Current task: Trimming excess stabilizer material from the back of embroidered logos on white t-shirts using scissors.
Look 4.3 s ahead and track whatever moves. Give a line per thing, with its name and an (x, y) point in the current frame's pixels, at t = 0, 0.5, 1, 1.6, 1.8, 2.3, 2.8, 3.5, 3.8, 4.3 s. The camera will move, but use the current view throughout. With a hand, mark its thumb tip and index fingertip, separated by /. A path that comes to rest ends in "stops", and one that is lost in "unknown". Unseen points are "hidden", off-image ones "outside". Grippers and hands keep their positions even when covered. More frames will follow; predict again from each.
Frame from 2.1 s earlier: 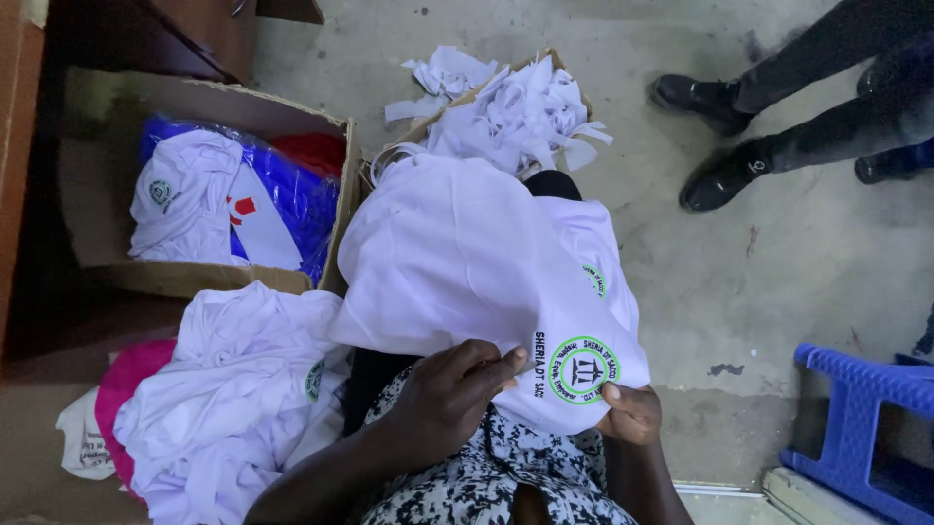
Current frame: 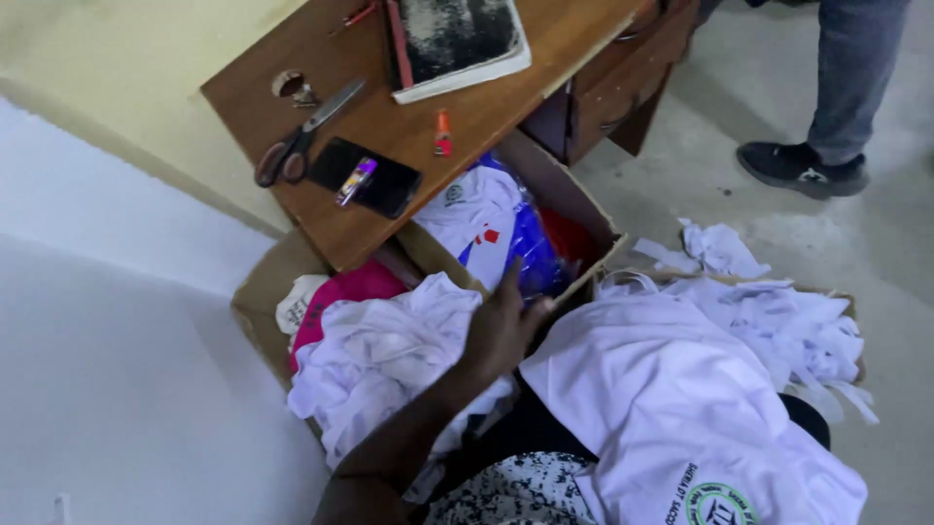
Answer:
white t-shirt with green embroidered logo: hidden hidden (658, 403) (662, 400) (662, 391) (661, 397) (664, 401) (669, 405) (667, 405) (679, 411)
purple lighter: (355, 181) (355, 181) (334, 163) (691, 466) (700, 477) hidden hidden hidden hidden hidden
left hand: (543, 306)/(522, 269) (375, 173)/(366, 156) (333, 174)/(334, 169) (687, 487)/(693, 501) (692, 486)/(684, 504) (687, 446)/(664, 483) (701, 451)/(678, 488) (721, 483)/(679, 501) (736, 506)/(690, 522) (713, 508)/(666, 520)

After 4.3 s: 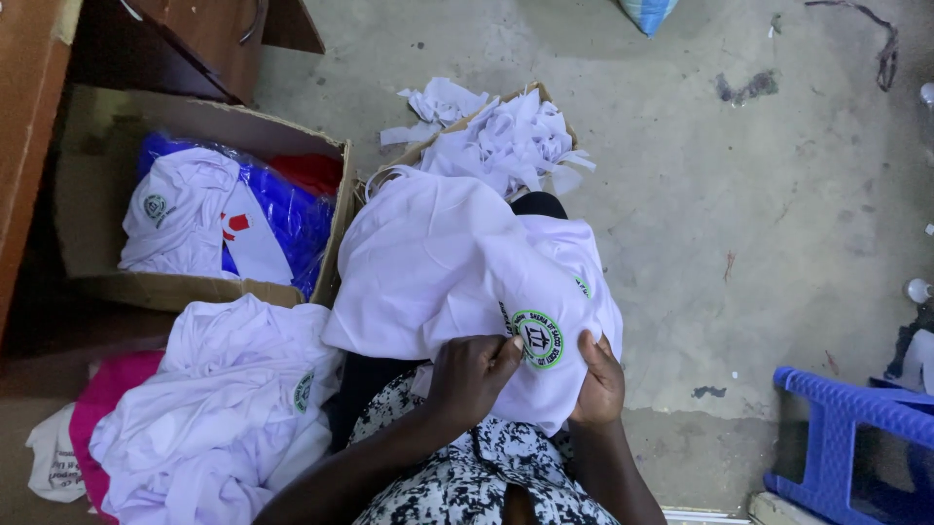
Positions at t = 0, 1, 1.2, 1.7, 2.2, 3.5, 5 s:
white t-shirt with green embroidered logo: (461, 284) (442, 288) (439, 288) (437, 290) (443, 288) (468, 288) (476, 315)
left hand: (520, 341)/(498, 375) (496, 308)/(475, 351) (499, 320)/(477, 359) (503, 330)/(493, 363) (499, 318)/(475, 356) (543, 350)/(528, 385) (370, 295)/(360, 269)
right hand: (584, 332)/(562, 292) (597, 329)/(560, 290) (602, 323)/(558, 289) (604, 322)/(561, 292) (604, 323)/(563, 290) (600, 323)/(549, 302) (604, 310)/(599, 304)

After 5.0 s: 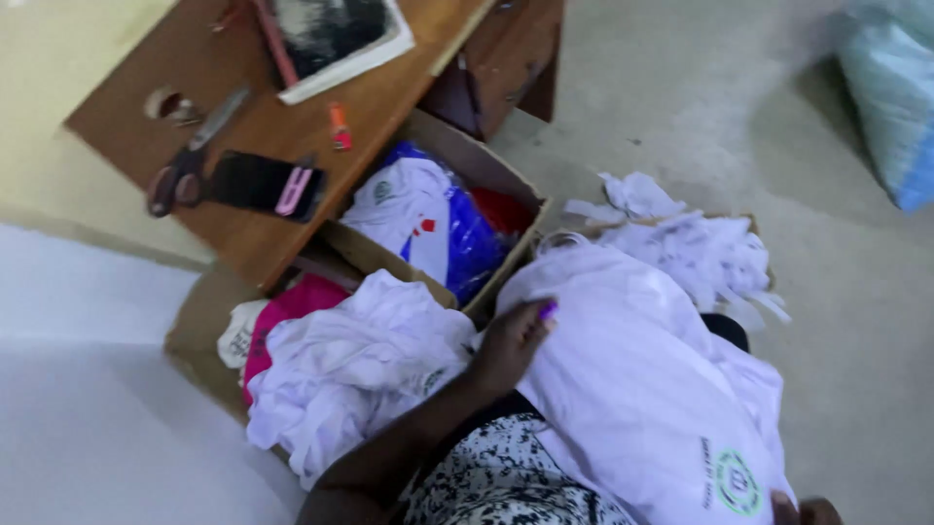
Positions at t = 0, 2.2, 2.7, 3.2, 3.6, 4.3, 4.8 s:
white t-shirt with green embroidered logo: (635, 386) outside outside outside outside outside hidden
white t-shirt with green embroidered logo: (397, 204) (481, 270) (583, 405) (594, 372) (609, 396) (627, 390) (658, 409)
pink thread snips: (296, 187) hidden hidden hidden hidden (672, 430) (677, 493)
purple lighter: (546, 312) (297, 216) hidden hidden hidden hidden hidden
left hand: (545, 322)/(545, 298) (511, 303)/(522, 317) outside (616, 452)/(613, 405) (608, 444)/(616, 436) (646, 421)/(697, 398) (658, 496)/(687, 463)

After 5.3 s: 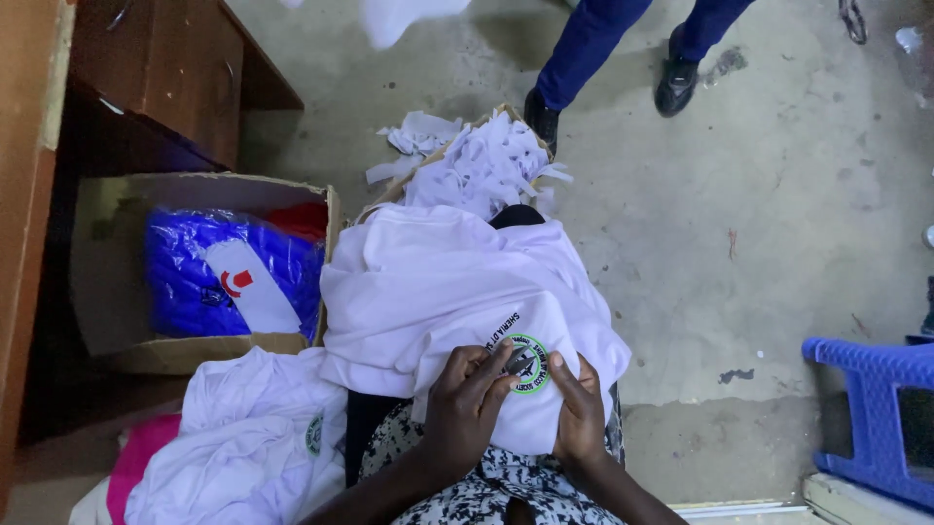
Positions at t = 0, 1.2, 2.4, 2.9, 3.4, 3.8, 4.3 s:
right hand: (552, 355)/(534, 329) (554, 362)/(535, 336) (554, 364)/(534, 353) (553, 364)/(536, 361) (553, 370)/(536, 356) (553, 370)/(534, 364) (547, 375)/(529, 356)

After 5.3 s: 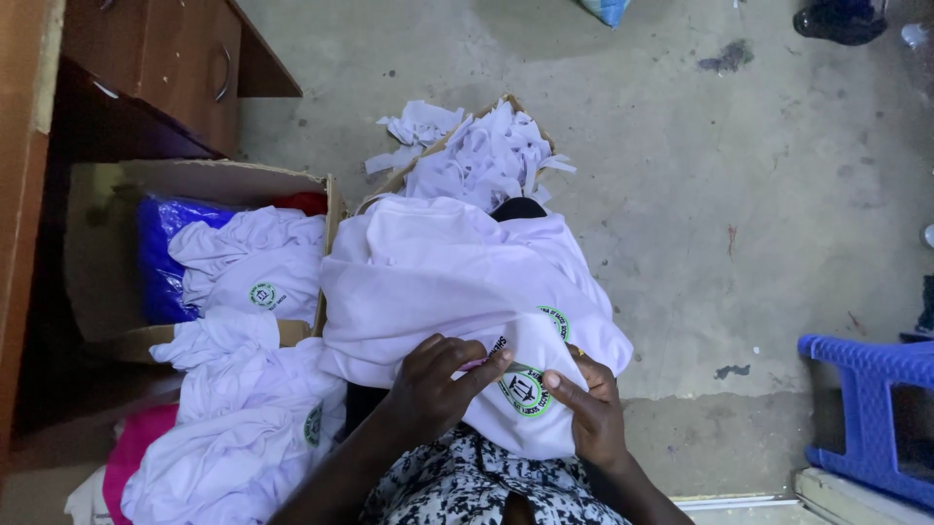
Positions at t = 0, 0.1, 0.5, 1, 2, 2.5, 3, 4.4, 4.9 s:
left hand: (486, 367)/(506, 353) (488, 364)/(504, 350) (519, 392)/(522, 359) (520, 388)/(525, 354) (519, 376)/(523, 357) (524, 382)/(528, 360) (524, 387)/(534, 364) stops
right hand: (544, 374)/(527, 373) (545, 370)/(529, 365) (557, 353)/(560, 355) (556, 352)/(567, 363) (553, 354)/(564, 372) (560, 353)/(567, 365) (561, 353)/(575, 373) stops

